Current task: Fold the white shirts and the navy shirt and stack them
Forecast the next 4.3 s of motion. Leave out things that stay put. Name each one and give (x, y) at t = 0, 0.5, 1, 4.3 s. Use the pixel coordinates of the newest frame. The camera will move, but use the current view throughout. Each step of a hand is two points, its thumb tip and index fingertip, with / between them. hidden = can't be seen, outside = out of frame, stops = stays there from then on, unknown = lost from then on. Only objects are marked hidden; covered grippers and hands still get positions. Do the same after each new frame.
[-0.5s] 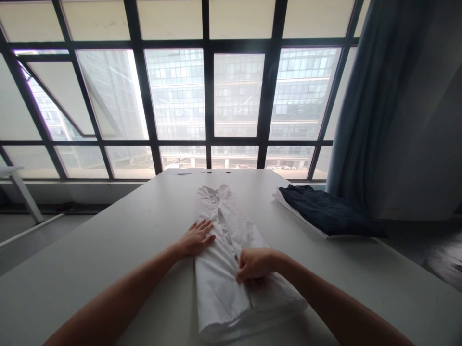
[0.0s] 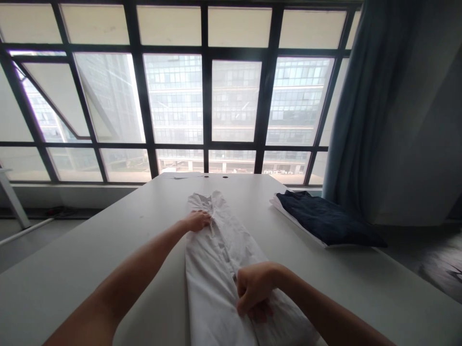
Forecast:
white button-up shirt: (225, 255) (221, 253) (222, 253) (213, 242)
left hand: (209, 223)/(212, 222) (210, 219)/(209, 219) (216, 217)/(218, 216) (198, 202)/(196, 196)
right hand: (243, 318)/(253, 318) (239, 318)/(253, 316) (245, 316)/(254, 318) (195, 297)/(180, 289)

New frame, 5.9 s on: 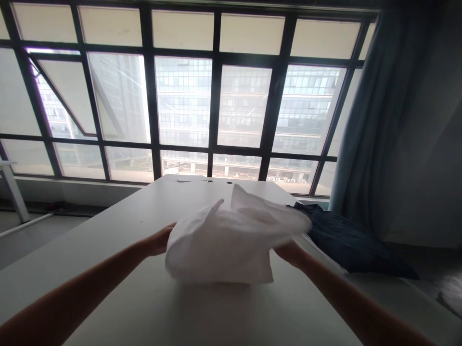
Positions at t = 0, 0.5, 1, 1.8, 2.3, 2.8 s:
white button-up shirt: (227, 240) (220, 251) stops
left hand: (191, 233)/(199, 236) (207, 222)/(199, 228) (194, 224)/(190, 223) (191, 268)/(187, 256) unknown
right hand: (254, 235)/(254, 244) (239, 232)/(241, 235) (239, 227)/(243, 227) (255, 269)/(256, 252) (257, 255)/(259, 245) (257, 263)/(256, 256)

